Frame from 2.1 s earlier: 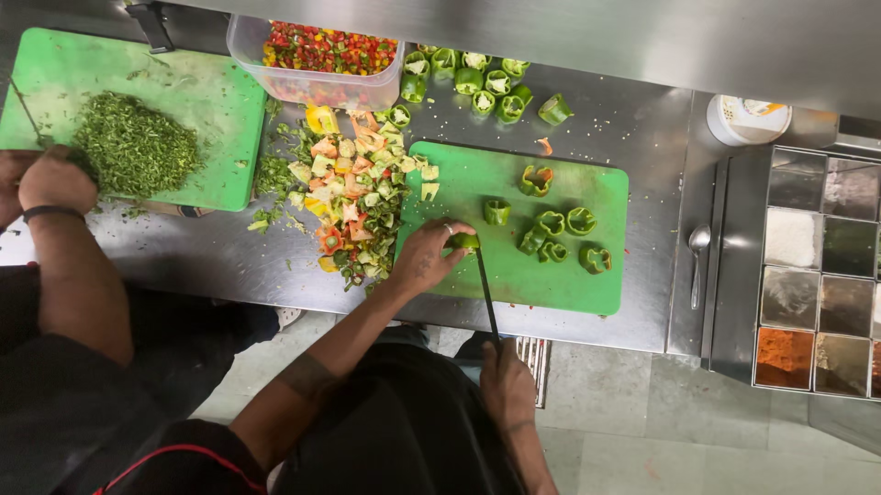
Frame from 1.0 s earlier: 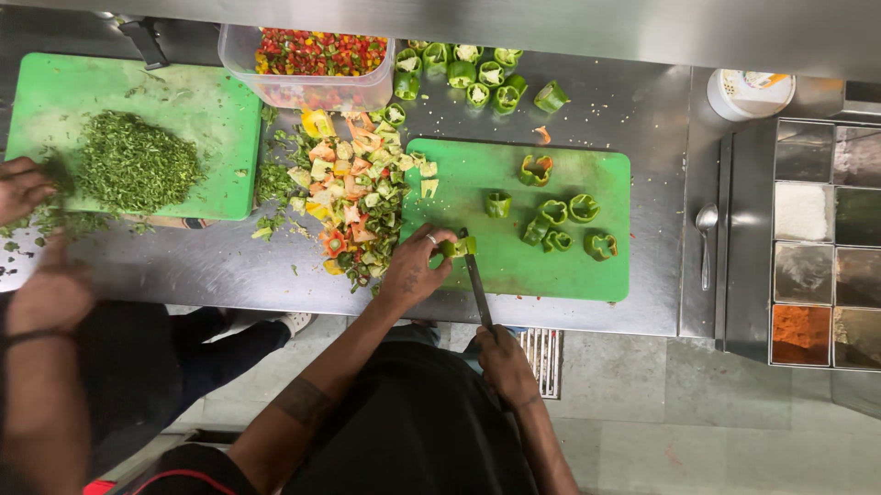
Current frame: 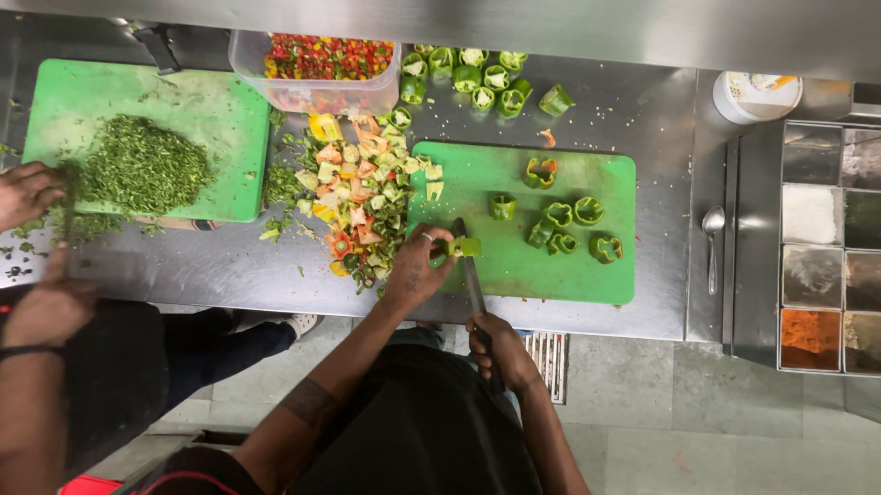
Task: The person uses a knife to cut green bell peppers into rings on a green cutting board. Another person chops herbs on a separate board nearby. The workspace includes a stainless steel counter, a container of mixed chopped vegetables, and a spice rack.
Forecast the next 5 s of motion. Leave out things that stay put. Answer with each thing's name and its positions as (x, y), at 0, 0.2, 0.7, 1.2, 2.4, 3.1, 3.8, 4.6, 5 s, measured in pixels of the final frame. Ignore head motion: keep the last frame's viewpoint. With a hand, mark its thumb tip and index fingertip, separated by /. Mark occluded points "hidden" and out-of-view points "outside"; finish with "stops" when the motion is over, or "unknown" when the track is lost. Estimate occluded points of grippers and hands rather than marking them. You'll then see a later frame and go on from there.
black-handled knife: (475, 292) (476, 293) (471, 294) (470, 292) (457, 263) (560, 276) (533, 262) (526, 280) (526, 293)
green bell pepper piece: (463, 247) (462, 249) (458, 248) (459, 244) (452, 225) (523, 233) (533, 219) stops
left hand: (453, 256)/(448, 239) (448, 249)/(444, 240) (438, 252)/(437, 244) (436, 249)/(436, 243) (440, 252)/(431, 225) (509, 236)/(505, 240) (471, 73)/(476, 55) (489, 247)/(487, 218) (490, 245)/(487, 218)
right hand: (480, 315)/(472, 331) (483, 322)/(476, 341) (480, 320)/(473, 338) (479, 322)/(470, 341) (464, 300)/(465, 310) (548, 321)/(539, 328) (538, 291)/(543, 295) (540, 321)/(546, 324) (536, 330)/(547, 332)

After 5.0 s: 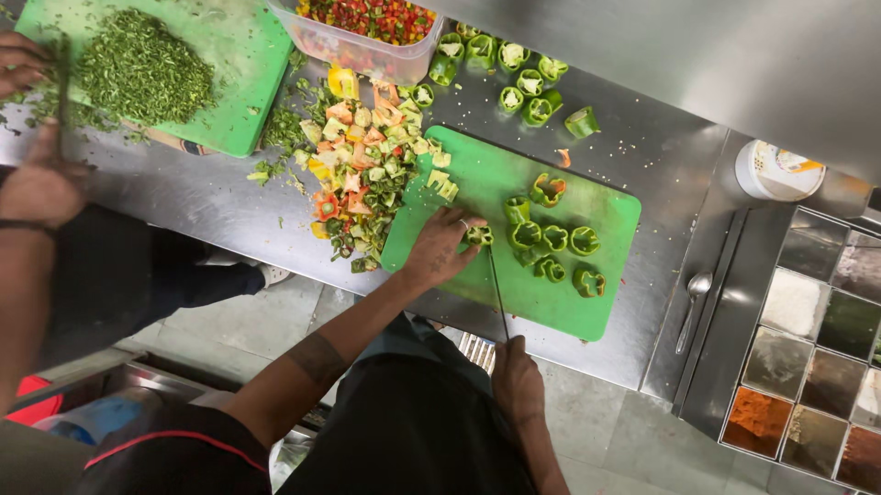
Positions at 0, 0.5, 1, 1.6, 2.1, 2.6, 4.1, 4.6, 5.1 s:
black-handled knife: (500, 305) (504, 298) (502, 297) (496, 288) (484, 279) (482, 286) (467, 295) stops
green bell pepper piece: (478, 235) (482, 229) (478, 231) (480, 235) (460, 237) (460, 234) (450, 232) (455, 237) (451, 242)
left hand: (476, 248)/(481, 221) (486, 231)/(477, 213) (481, 240)/(480, 219) (472, 245)/(485, 218) (459, 248)/(462, 229) (457, 246)/(458, 225) (434, 242)/(431, 234) (430, 245)/(431, 239) (435, 250)/(432, 245)
right hand: (499, 344)/(509, 349) (506, 344)/(512, 348) (500, 332)/(506, 341) (493, 311)/(500, 317) (484, 316)/(478, 325) (482, 322)/(488, 327) (473, 322)/(461, 339) stops

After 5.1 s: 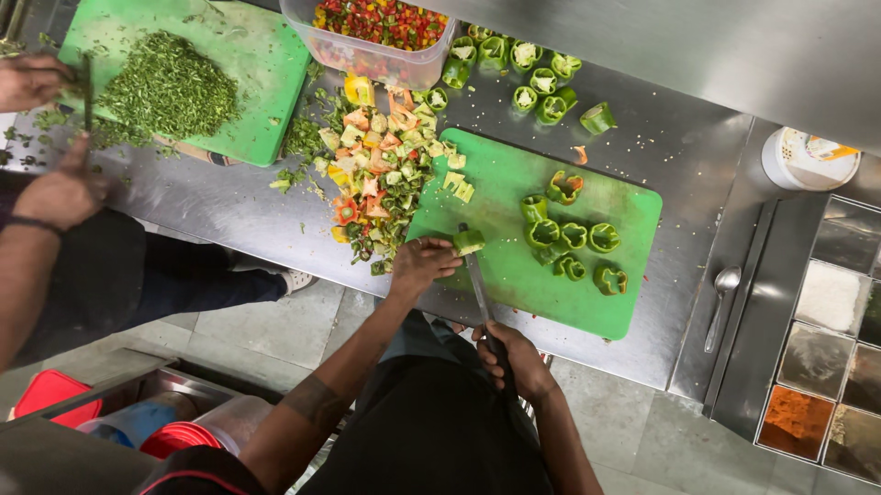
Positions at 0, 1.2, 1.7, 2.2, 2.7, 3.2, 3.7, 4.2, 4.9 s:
black-handled knife: (480, 296) (473, 285) (483, 274) (592, 307) (570, 308) (539, 311) (535, 301) (515, 297) (514, 298)
green bell pepper piece: (468, 242) (477, 242) (481, 231) (518, 250) (616, 184) stops
green bell pepper piece: (524, 99) (524, 99) (524, 99) (524, 99) (524, 99) (518, 110) (485, 232) stops
left hand: (452, 251)/(450, 246) (456, 259)/(456, 251) (473, 249)/(483, 251) (529, 271)/(522, 253) (452, 185)/(444, 170) (523, 123)/(516, 92) (476, 243)/(499, 218) (485, 249)/(493, 222) (494, 242)/(492, 218)
right hand: (491, 321)/(476, 339) (486, 306)/(470, 327) (496, 312)/(477, 331) (591, 341)/(563, 349) (567, 339)/(544, 345) (531, 357)/(512, 363) (534, 349)/(526, 353) (521, 348)/(530, 350) (516, 341)/(524, 347)

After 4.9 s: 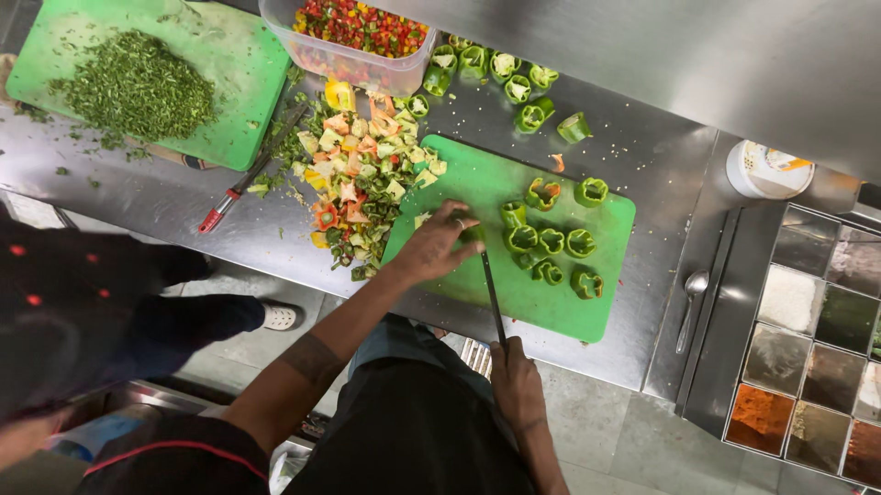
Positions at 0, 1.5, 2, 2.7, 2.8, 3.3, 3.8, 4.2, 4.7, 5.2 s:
black-handled knife: (494, 302) (489, 291) (489, 288) (485, 289) (481, 285) (479, 287) (477, 292) (471, 287) (457, 267) (525, 286)
green bell pepper piece: (471, 235) (459, 238) (465, 239) (465, 235) (465, 236) (467, 240) (467, 241) (468, 244) (453, 226) (486, 226)
left hand: (474, 247)/(473, 224) (465, 248)/(468, 226) (465, 248)/(468, 227) (462, 244)/(463, 223) (459, 245)/(460, 224) (450, 242)/(448, 234) (449, 244)/(449, 238) (454, 250)/(452, 243) (455, 252)/(458, 245) (490, 235)/(491, 217)
right hand: (496, 345)/(504, 351) (494, 337)/(486, 347) (498, 327)/(491, 344) (491, 320)/(484, 339) (487, 313)/(480, 330) (486, 317)/(477, 334) (485, 318)/(472, 337) (480, 305)/(466, 323) (469, 285)/(454, 307) (529, 306)/(508, 322)

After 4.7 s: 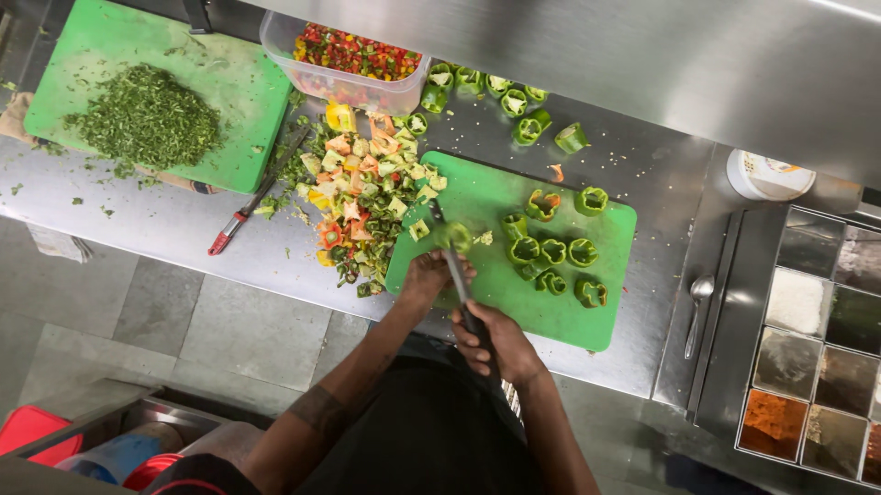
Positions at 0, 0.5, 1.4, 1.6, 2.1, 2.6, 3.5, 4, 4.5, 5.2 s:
black-handled knife: (460, 282) (527, 300) (506, 281) (518, 282) (495, 312) (484, 307) (493, 310) (487, 310) (477, 310) (466, 298)
green bell pepper piece: (456, 239) (487, 239) (506, 224) stops
green bell pepper piece: (527, 131) (527, 131) (539, 127) (496, 190) (462, 247) (478, 249) (467, 247) stops
left hand: (458, 265)/(461, 259) (491, 248)/(492, 230) (534, 142)/(542, 119) (487, 207)/(496, 177) (463, 267)/(469, 233) (467, 260)/(468, 230) (468, 257)/(465, 232) (460, 257)/(463, 233) (454, 252)/(466, 234) (446, 255)/(445, 241)
right hand: (472, 300)/(458, 322) (532, 319)/(512, 336) (498, 314)/(489, 328) (507, 318)/(501, 330) (499, 356)/(510, 359) (477, 364)/(478, 358) (496, 355)/(507, 365) (489, 342)/(496, 351) (481, 336)/(474, 353) (469, 314)/(464, 332)

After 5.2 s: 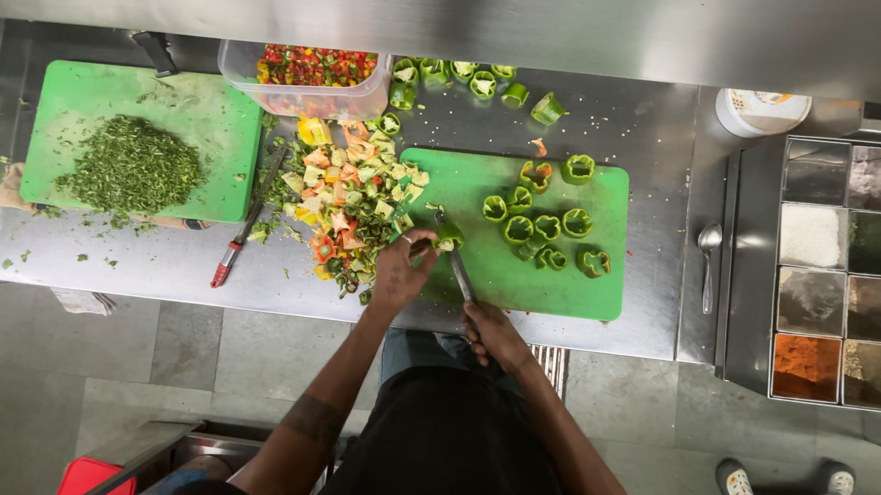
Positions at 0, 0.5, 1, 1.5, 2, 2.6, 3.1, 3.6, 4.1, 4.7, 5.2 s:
black-handled knife: (465, 289) (467, 293) (464, 290) (462, 288) (461, 286) (444, 278) (484, 274) (556, 241) (603, 217) (613, 209) hidden
green bell pepper piece: (446, 239) (443, 249) (445, 251) (448, 250) (451, 244) (463, 251) (463, 251) (522, 279) (553, 256) (553, 256) hidden
left hand: (437, 249)/(434, 236) (427, 249)/(424, 243) (429, 253)/(431, 252) (432, 252)/(433, 252) (434, 255)/(435, 249) (447, 267)/(449, 257) (444, 265)/(445, 266) (500, 291)/(494, 282) (419, 220)/(417, 204) (394, 139)/(391, 111) (437, 165)/(431, 162)
right hand: (470, 304)/(469, 323) (476, 314)/(471, 336) (472, 308)/(467, 331) (472, 304)/(465, 327) (473, 299)/(466, 321) (457, 299)/(449, 321) (489, 316)/(488, 328) (523, 272)/(531, 268) (570, 252)/(580, 239) (578, 252)/(595, 235) unknown

